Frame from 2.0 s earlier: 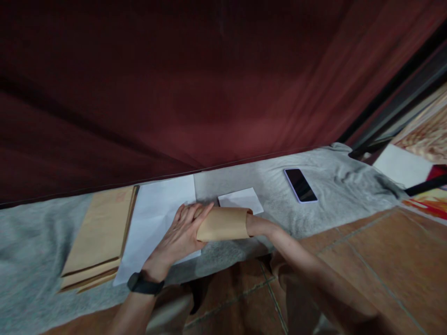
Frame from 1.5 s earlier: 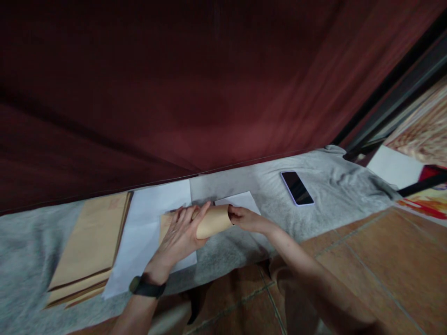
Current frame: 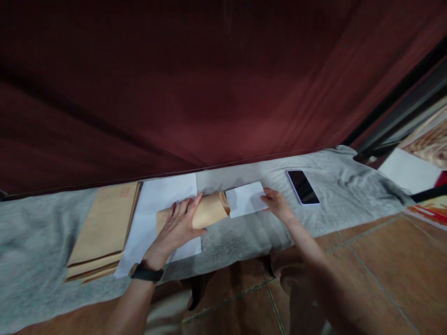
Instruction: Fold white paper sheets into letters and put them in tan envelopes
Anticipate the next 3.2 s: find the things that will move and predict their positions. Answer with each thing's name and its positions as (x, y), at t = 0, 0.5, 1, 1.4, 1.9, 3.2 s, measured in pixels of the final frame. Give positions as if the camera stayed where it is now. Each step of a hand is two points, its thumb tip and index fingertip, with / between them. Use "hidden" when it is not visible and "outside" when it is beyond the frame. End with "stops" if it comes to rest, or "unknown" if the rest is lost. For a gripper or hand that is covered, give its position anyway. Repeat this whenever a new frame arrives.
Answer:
left hand: (202, 229)/(200, 194) (203, 227)/(199, 193) (203, 227)/(201, 193) (204, 223)/(203, 192) (201, 217)/(209, 190) (205, 220)/(209, 192)
right hand: (260, 198)/(259, 198) (263, 191)/(265, 195) (260, 191)/(260, 193) (261, 196)/(265, 200) (263, 195)/(273, 202) (263, 193)/(264, 196)

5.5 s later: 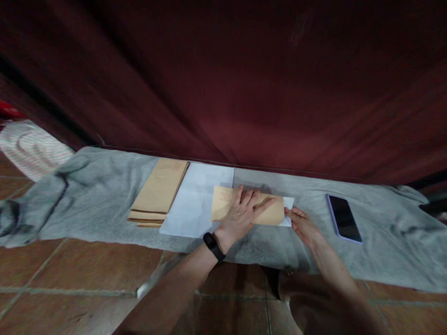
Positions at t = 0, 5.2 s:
tan envelope: (248, 207) (256, 201)
left hand: (252, 216)/(273, 199) (239, 186)/(227, 172)

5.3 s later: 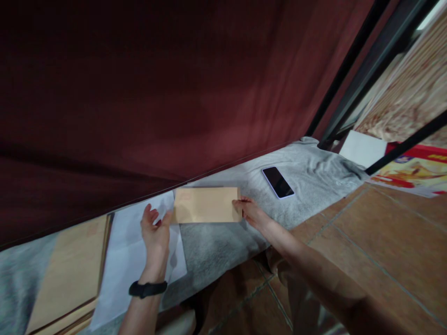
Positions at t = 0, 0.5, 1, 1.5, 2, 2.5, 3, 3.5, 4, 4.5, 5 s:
left hand: (173, 211)/(154, 206) (217, 223)/(208, 214) unknown
right hand: (232, 202)/(232, 202) (226, 216)/(227, 212) (221, 224)/(214, 212) (222, 230)/(216, 216) (228, 227)/(220, 215) (204, 233)/(196, 225) (199, 199)/(197, 189) (225, 240)/(217, 225) (226, 229)/(221, 229) (222, 251)/(211, 235) (227, 252)/(222, 229)

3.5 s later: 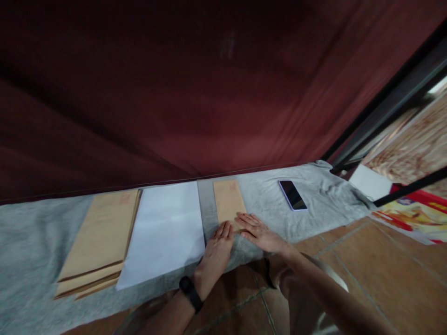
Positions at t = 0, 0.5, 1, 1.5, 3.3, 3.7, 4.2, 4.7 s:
tan envelope: (229, 205) (231, 203) (231, 203) (230, 203) (238, 208) stops
left hand: (227, 240)/(233, 228) (221, 233)/(230, 228) (226, 247)/(234, 232) (227, 245)/(227, 234) (230, 229)/(226, 214) (253, 250)/(249, 226) (257, 258)/(253, 230) (258, 258)/(251, 231)
right hand: (242, 235)/(236, 220) (244, 225)/(239, 225) (238, 244)/(231, 227) (243, 247)/(241, 224) (245, 229)/(240, 216) (247, 222)/(242, 208) (240, 197)/(240, 187) (224, 211)/(220, 201)

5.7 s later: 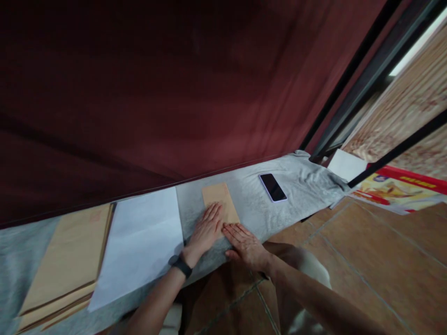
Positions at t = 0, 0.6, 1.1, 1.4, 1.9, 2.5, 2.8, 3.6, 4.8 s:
tan envelope: (220, 207) (220, 207) (219, 207) (221, 203) (253, 193) stops
left hand: (221, 221)/(223, 206) (231, 213)/(233, 201) (224, 242)/(222, 223) (225, 232)/(223, 217) (231, 227)/(233, 216) (233, 228)/(236, 217) (234, 230)/(238, 218) (234, 232)/(239, 222) (181, 267)/(181, 241)
right hand: (226, 255)/(222, 232) (235, 229)/(229, 230) (240, 219)/(236, 221) (238, 216)/(235, 214) (269, 202)/(268, 201) (255, 207)/(255, 198) (241, 213)/(242, 200) (248, 206)/(250, 195) unknown

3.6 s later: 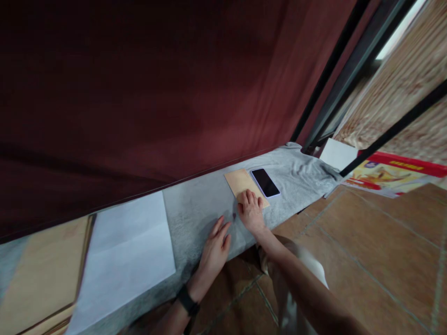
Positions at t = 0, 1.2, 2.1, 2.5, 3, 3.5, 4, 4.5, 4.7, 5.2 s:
white paper sheet: (126, 254) (126, 254) (126, 253) (134, 247) (187, 218) (204, 217) (194, 207) (193, 187) (198, 208) (206, 224)
left hand: (226, 235)/(231, 223) (172, 277)/(171, 249) (131, 248)/(123, 247) (129, 235)/(123, 230) unknown

